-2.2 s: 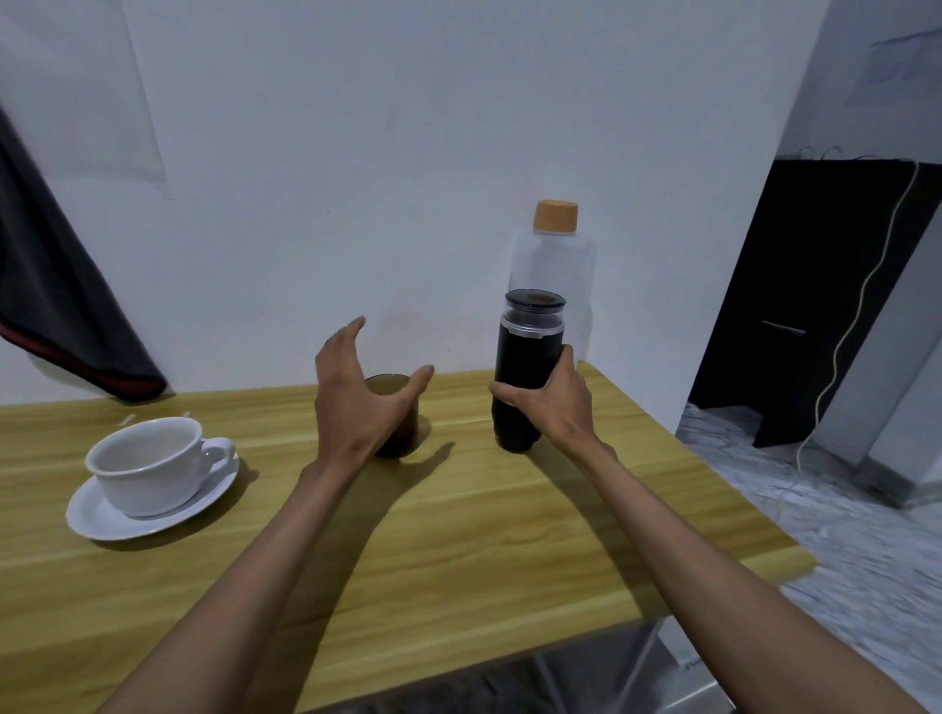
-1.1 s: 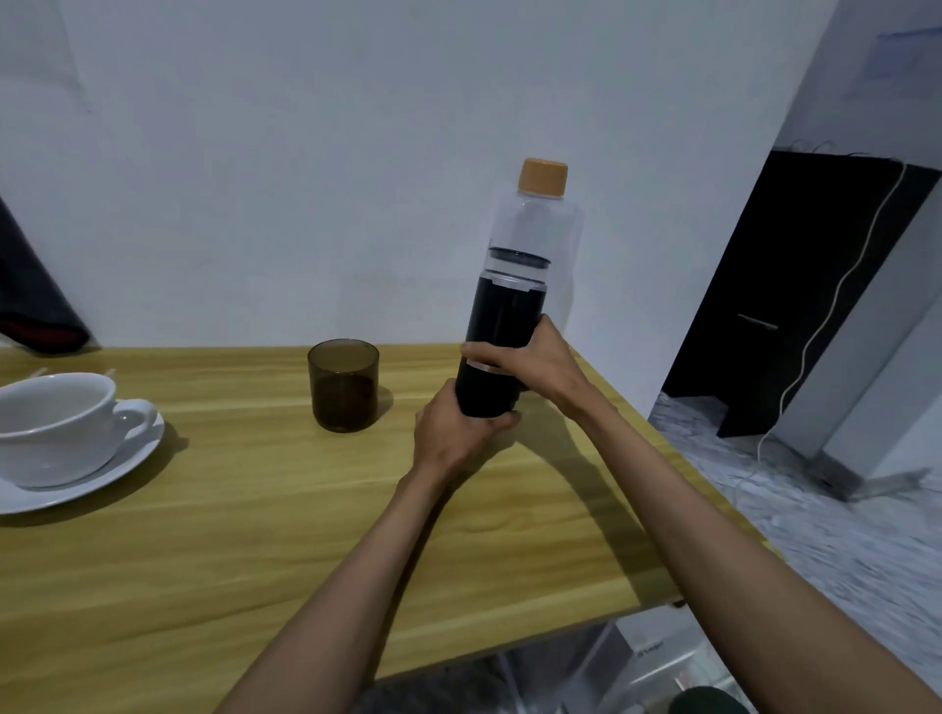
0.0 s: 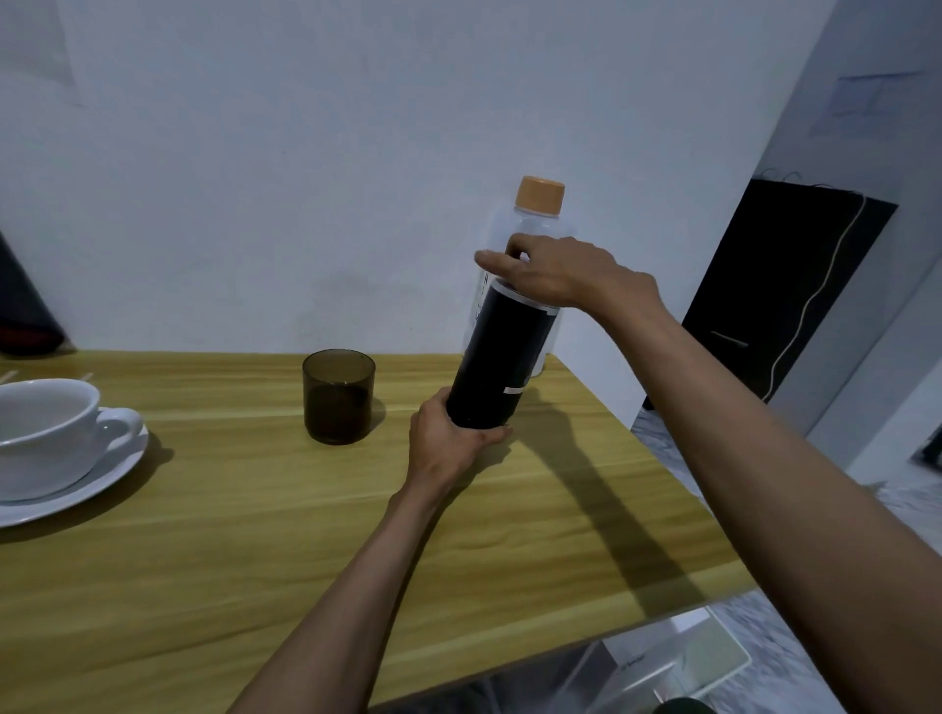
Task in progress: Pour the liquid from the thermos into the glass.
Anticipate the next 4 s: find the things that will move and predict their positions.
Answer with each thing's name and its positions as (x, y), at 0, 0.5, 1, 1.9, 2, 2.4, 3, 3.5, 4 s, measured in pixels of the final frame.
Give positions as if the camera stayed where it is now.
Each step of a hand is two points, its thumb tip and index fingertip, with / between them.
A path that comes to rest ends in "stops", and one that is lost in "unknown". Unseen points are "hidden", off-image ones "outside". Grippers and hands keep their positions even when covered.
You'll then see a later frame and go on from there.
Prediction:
black thermos body: (499, 347) (495, 346) (493, 344) (496, 334) (508, 324) (563, 350) (567, 390) stops
black thermos base cap: (474, 424) (473, 422) (471, 420) (473, 417) (471, 412) (469, 402) stops
left hand: (511, 430)/(477, 390) (511, 426)/(473, 389) (509, 424)/(467, 384) (509, 427)/(472, 392) (510, 426)/(471, 390) (505, 424)/(464, 389) (502, 423)/(463, 391) (499, 417)/(463, 385) (493, 421)/(468, 390)
right hand: (481, 255)/(509, 273) (490, 257)/(488, 253) (480, 252)/(478, 250) (495, 251)/(490, 242) (515, 241)/(507, 226) (566, 279)/(561, 265) (559, 329)/(557, 311) (487, 305)/(498, 277) (447, 383)/(461, 359)

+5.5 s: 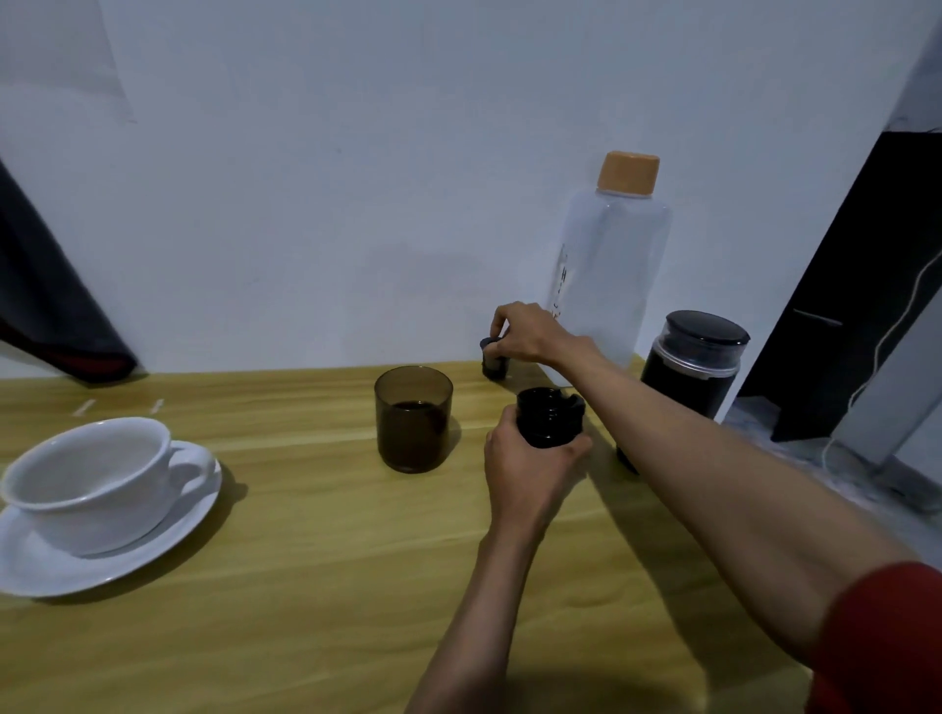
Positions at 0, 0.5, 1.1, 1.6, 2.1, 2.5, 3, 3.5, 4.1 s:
black thermos body: (683, 383) (683, 383) (684, 409) (623, 342) (595, 368) (584, 360) (585, 361) (591, 363) (592, 364)
black thermos base cap: (549, 418) (553, 418) (566, 428) (559, 433) (557, 450) stops
left hand: (587, 437)/(552, 407) (591, 440)/(557, 414) (603, 455)/(575, 420) (596, 456)/(567, 415) (596, 459)/(560, 419) (592, 457)/(545, 414) (597, 454)/(548, 405) stops
right hand: (489, 352)/(497, 340) (520, 296)/(529, 287) (646, 328)/(683, 336) (606, 244)/(628, 255) (563, 266)/(597, 286) (577, 261)/(571, 264) (571, 244)/(576, 258) (561, 234)/(606, 283) (554, 262)/(593, 263)

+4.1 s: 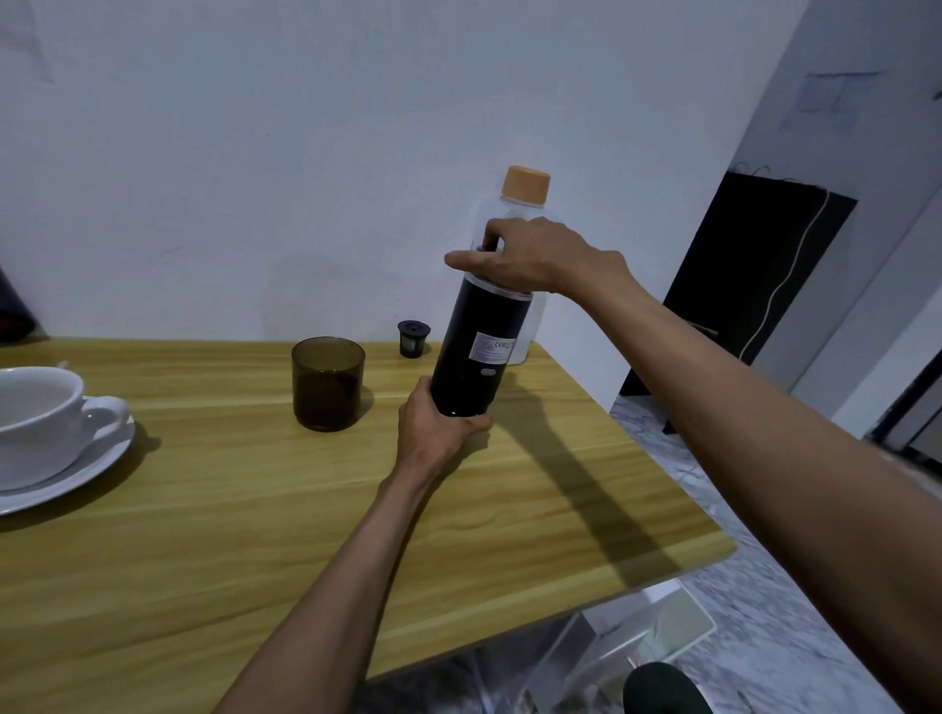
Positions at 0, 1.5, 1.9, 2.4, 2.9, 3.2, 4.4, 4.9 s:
black thermos body: (480, 336) (485, 337) (486, 337) (483, 336) (480, 335) (479, 335) (467, 328) (517, 334)
black thermos base cap: (456, 411) (460, 412) (461, 412) (459, 410) (458, 410) (457, 410) (445, 403) (497, 405)
left hand: (489, 421)/(453, 380) (491, 423)/(456, 379) (489, 423)/(458, 380) (488, 421)/(455, 378) (488, 420)/(451, 375) (487, 419)/(450, 373) (482, 412)/(443, 370) (514, 429)/(443, 372)
right hand: (453, 251)/(489, 256) (468, 241)/(497, 252) (499, 250)/(533, 280) (469, 245)/(479, 256) (467, 250)/(487, 260) (471, 249)/(475, 246) (463, 241)/(504, 271) (517, 257)/(546, 280)

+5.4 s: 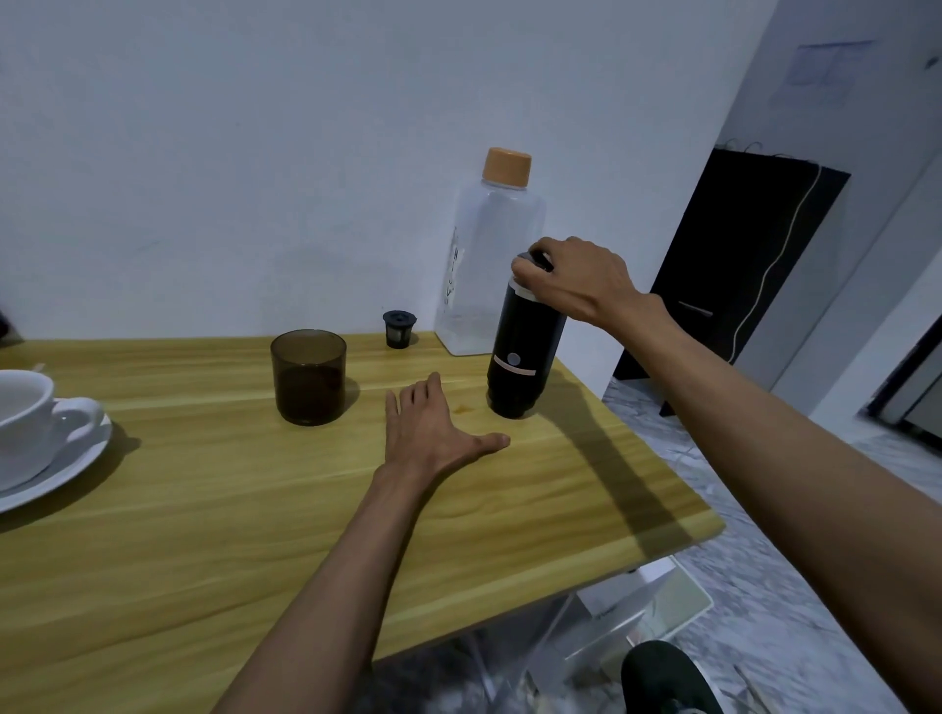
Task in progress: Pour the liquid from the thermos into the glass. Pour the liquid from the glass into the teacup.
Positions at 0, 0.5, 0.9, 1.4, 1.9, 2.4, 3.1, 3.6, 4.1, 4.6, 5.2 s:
brown tinted glass: (309, 377) (309, 377) (309, 377) (309, 377) (309, 377) (309, 377) (309, 377) (290, 366) (128, 324) (49, 327) (29, 342)
left hand: (507, 433)/(431, 369) (509, 433)/(436, 367) (470, 368)/(421, 308) (142, 288)/(89, 246) outside outside outside outside outside stops
right hand: (522, 261)/(538, 272) (506, 271)/(534, 240) (485, 220)/(512, 187) (238, 240)/(269, 210) (71, 411)/(98, 367) (90, 402)/(88, 395) (234, 361)/(331, 295) (249, 369)/(322, 328) (86, 353)/(150, 269) (48, 383)/(52, 276) (41, 395)/(2, 288)

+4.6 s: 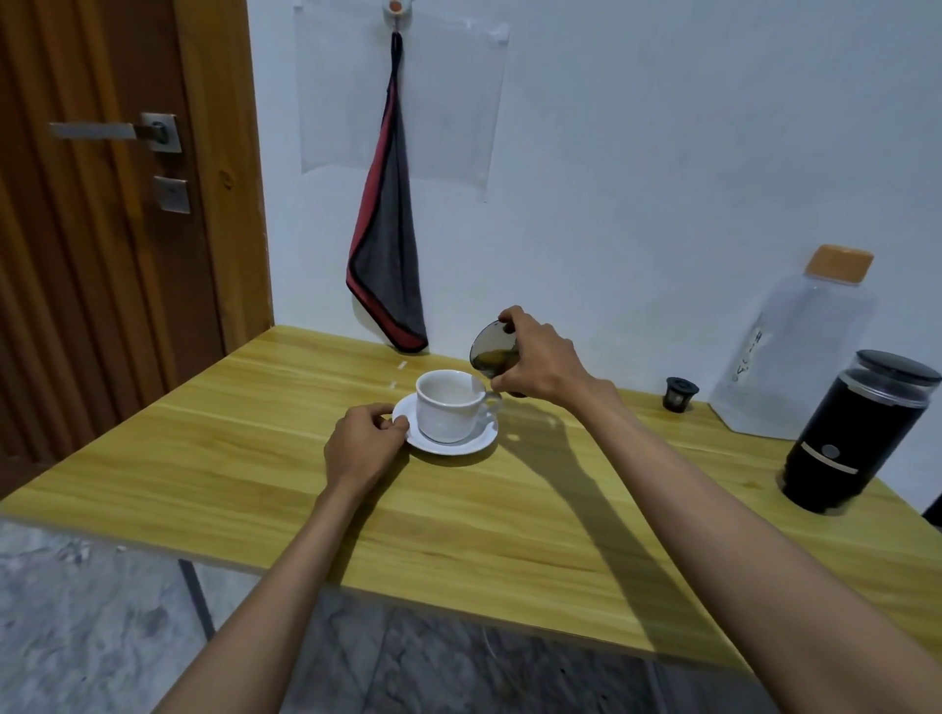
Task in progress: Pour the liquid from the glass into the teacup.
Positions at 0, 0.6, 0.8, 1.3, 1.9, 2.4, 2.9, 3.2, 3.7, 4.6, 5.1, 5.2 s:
brown tinted glass: (497, 352) (485, 359) (483, 358) (475, 359) (470, 342) (464, 334) (552, 359) (574, 399) (576, 415) stops
left hand: (400, 418)/(402, 408) (399, 419)/(402, 408) (401, 418)/(401, 407) (400, 418)/(401, 409) (400, 416)/(400, 406) (400, 417)/(402, 408) (400, 416)/(400, 407) (401, 415)/(399, 407) (382, 388)/(383, 396) (616, 415)/(556, 362) (609, 419)/(543, 365) (610, 418)/(543, 365)
right hand: (493, 385)/(503, 322) (484, 391)/(481, 326) (484, 391)/(475, 326) (473, 382)/(462, 326) (492, 380)/(434, 347) (489, 367)/(429, 339) (532, 370)/(576, 329) (549, 398)/(600, 373) (548, 415)/(615, 370) (733, 371)/(745, 304) (823, 363)/(863, 348) (831, 361)/(859, 357)

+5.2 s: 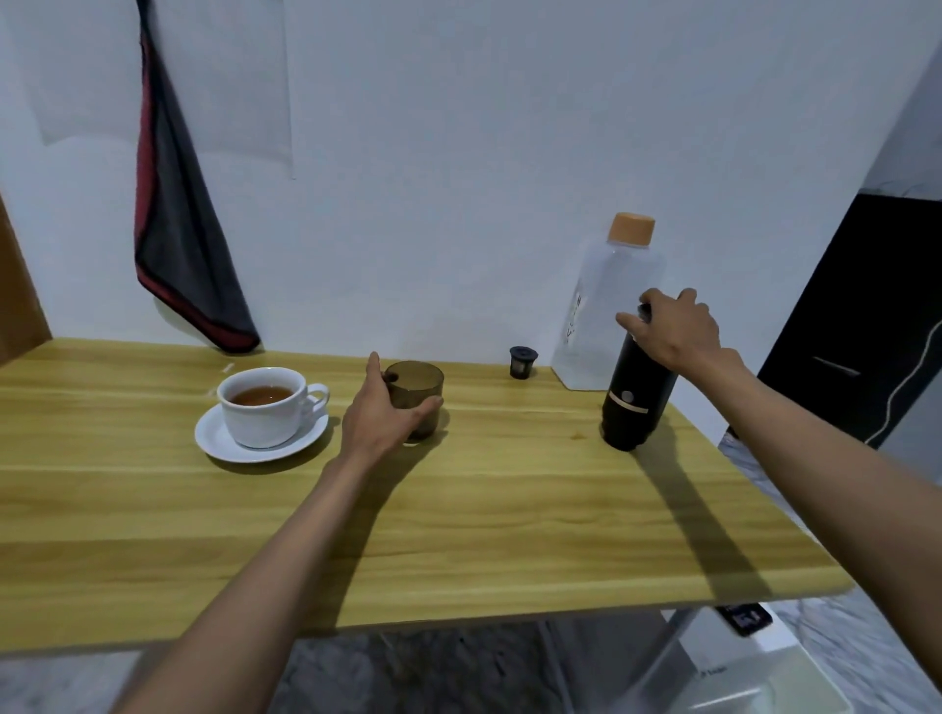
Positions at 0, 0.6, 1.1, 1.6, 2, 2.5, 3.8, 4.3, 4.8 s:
black thermos body: (642, 374) (507, 272) (420, 309) (418, 321) (416, 322) (415, 318) (421, 324) (423, 310) (436, 263)
black thermos base cap: (624, 437) (478, 335) (408, 387) (408, 396) (410, 395) (409, 394) hidden hidden hidden
brown tinted glass: (415, 397) (414, 398) (421, 412) (421, 419) (423, 421) (419, 418) (412, 421) (412, 412) (426, 350)
left hand: (440, 395)/(373, 350) (439, 396)/(375, 352) (439, 398)/(383, 359) (439, 398)/(395, 364) (442, 396)/(399, 373) (439, 397)/(399, 372) (438, 404)/(408, 368) (436, 370)/(401, 331) (445, 316)/(417, 284)
right hand: (623, 316)/(647, 311) (508, 205)/(526, 203) (402, 235)/(413, 226) (403, 244)/(425, 244) (400, 237)/(423, 243) (395, 246)/(415, 241) (386, 258)/(421, 229) (405, 308)/(428, 302) (422, 262)/(442, 258)

